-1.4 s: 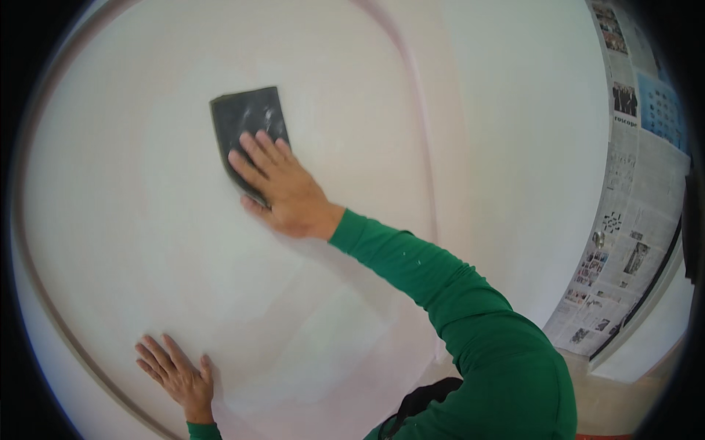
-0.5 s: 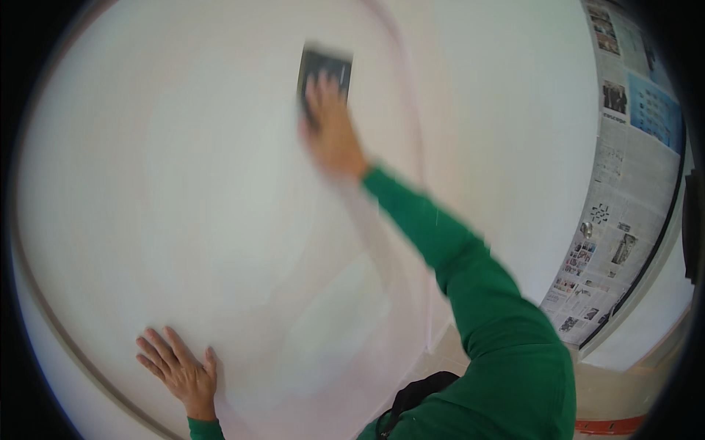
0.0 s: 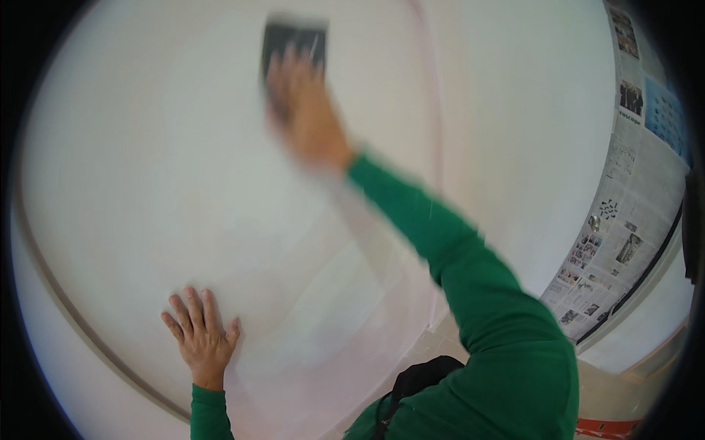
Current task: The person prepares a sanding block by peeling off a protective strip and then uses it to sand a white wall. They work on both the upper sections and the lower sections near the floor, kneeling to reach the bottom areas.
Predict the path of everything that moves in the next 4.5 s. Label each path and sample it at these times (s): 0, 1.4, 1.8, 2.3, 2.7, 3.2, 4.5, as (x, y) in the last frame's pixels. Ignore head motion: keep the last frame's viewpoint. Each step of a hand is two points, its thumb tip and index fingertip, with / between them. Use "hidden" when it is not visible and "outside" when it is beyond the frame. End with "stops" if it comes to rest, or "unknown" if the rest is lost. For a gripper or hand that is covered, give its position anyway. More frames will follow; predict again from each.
dark gray sanding block: (294, 64) (350, 134) (319, 77) (292, 31) (237, 96) (212, 17) (179, 19)
left hand: (231, 315)/(203, 287) (238, 339)/(221, 305) (240, 333)/(223, 302) (240, 337)/(221, 306) (215, 334)/(187, 311) (214, 350)/(191, 329) (175, 281)/(136, 245)
right hand: (270, 127)/(268, 86) (280, 251)/(289, 215) (287, 137)/(305, 94) (250, 99)/(257, 59) (233, 146)/(223, 108) (178, 96)/(178, 53) (174, 89)/(167, 51)

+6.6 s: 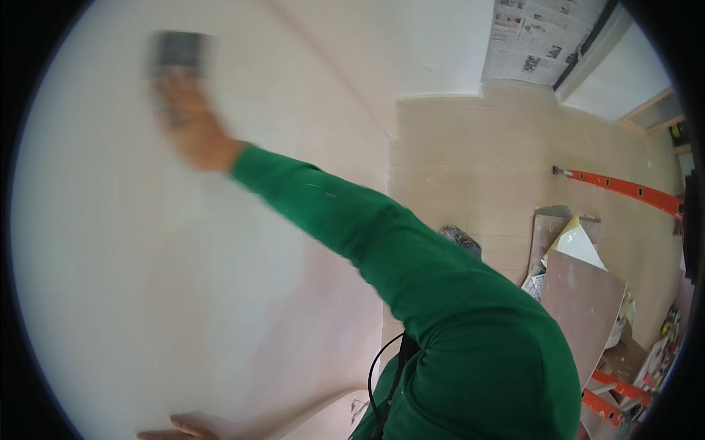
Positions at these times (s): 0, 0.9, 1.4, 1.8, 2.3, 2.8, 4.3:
dark gray sanding block: (180, 71) (216, 97) (182, 146) (189, 124) (186, 323) (326, 255) (244, 287)
left hand: (169, 411)/(132, 431) (167, 403)/(130, 419) outside outside (204, 425)/(176, 419) (205, 424)/(181, 419) (218, 413)/(172, 411)
right hand: (192, 115)/(188, 83) (207, 146)/(210, 106) (175, 204)/(168, 158) (169, 191)/(169, 140) (201, 364)/(179, 345) (292, 286)/(295, 263) (249, 305)/(237, 280)

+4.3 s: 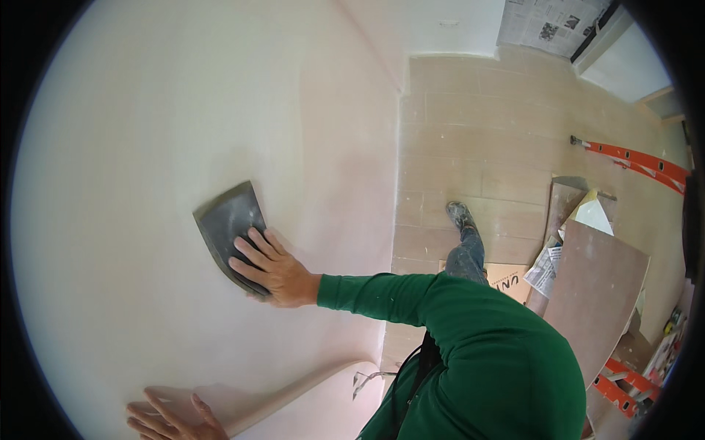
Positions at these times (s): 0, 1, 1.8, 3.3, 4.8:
dark gray sanding block: (236, 234) (291, 196) (253, 2) (259, 19) (178, 92)
left hand: (200, 393)/(143, 388) (193, 355)/(136, 370) (194, 346)/(134, 351) (188, 344)/(131, 347) (210, 368)/(160, 357)
right hand: (241, 257)/(226, 224) (290, 219)/(282, 187) (238, 48)/(247, 12) (248, 53)/(253, 22) (186, 145)/(172, 105)

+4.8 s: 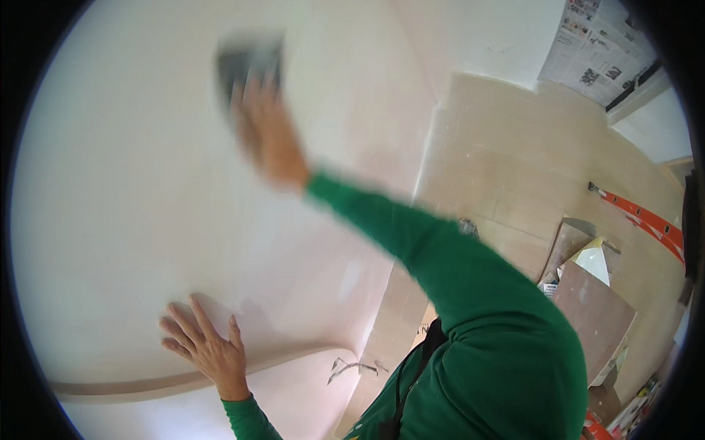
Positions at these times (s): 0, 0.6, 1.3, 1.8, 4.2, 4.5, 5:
dark gray sanding block: (251, 79) (390, 151) (423, 179) (393, 236) (197, 159) (196, 128) (262, 265)
left hand: (225, 308)/(185, 290) (230, 233)/(187, 209) (324, 234)/(303, 200) (364, 248)/(377, 229) (186, 157)/(147, 158) (232, 140)/(217, 114) (279, 236)/(261, 246)
right hand: (250, 124)/(245, 88) (377, 125)/(387, 116) (411, 190)/(418, 182) (386, 208)/(389, 213) (341, 21)/outside (339, 25)/(332, 4) (308, 51)/(291, 33)

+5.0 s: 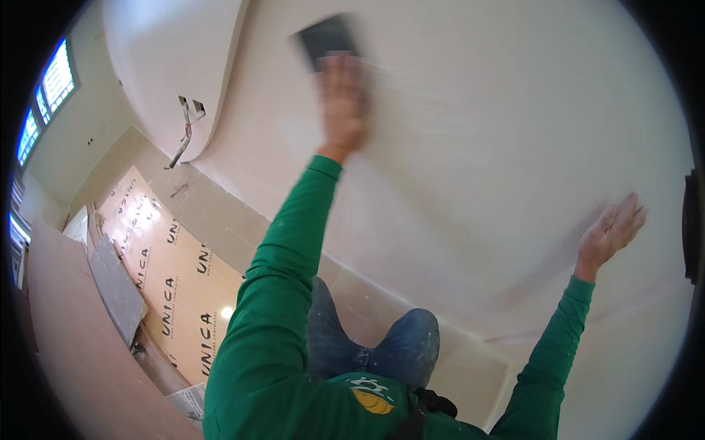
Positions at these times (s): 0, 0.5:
dark gray sanding block: (332, 55) (254, 138)
left hand: (366, 94)/(361, 60) (272, 126)/(254, 122)
right hand: (614, 207)/(635, 192) (540, 136)/(563, 101)

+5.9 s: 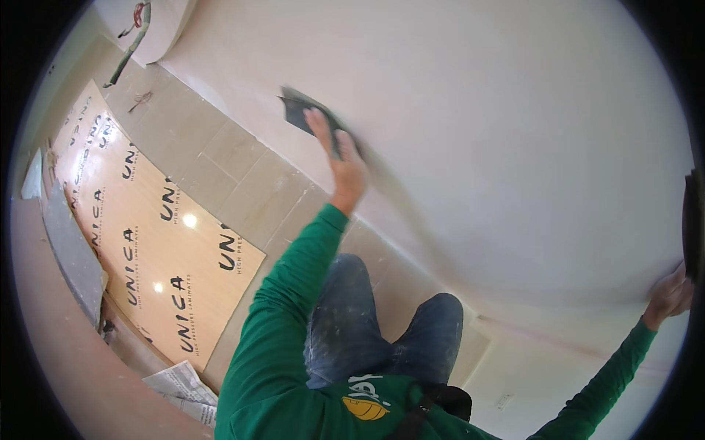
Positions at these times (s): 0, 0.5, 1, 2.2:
dark gray sanding block: (314, 119) (235, 98) (232, 233) (224, 235)
left hand: (339, 126)/(310, 108) (255, 90)/(237, 85) (271, 238)/(247, 221) (256, 81)/(235, 82)

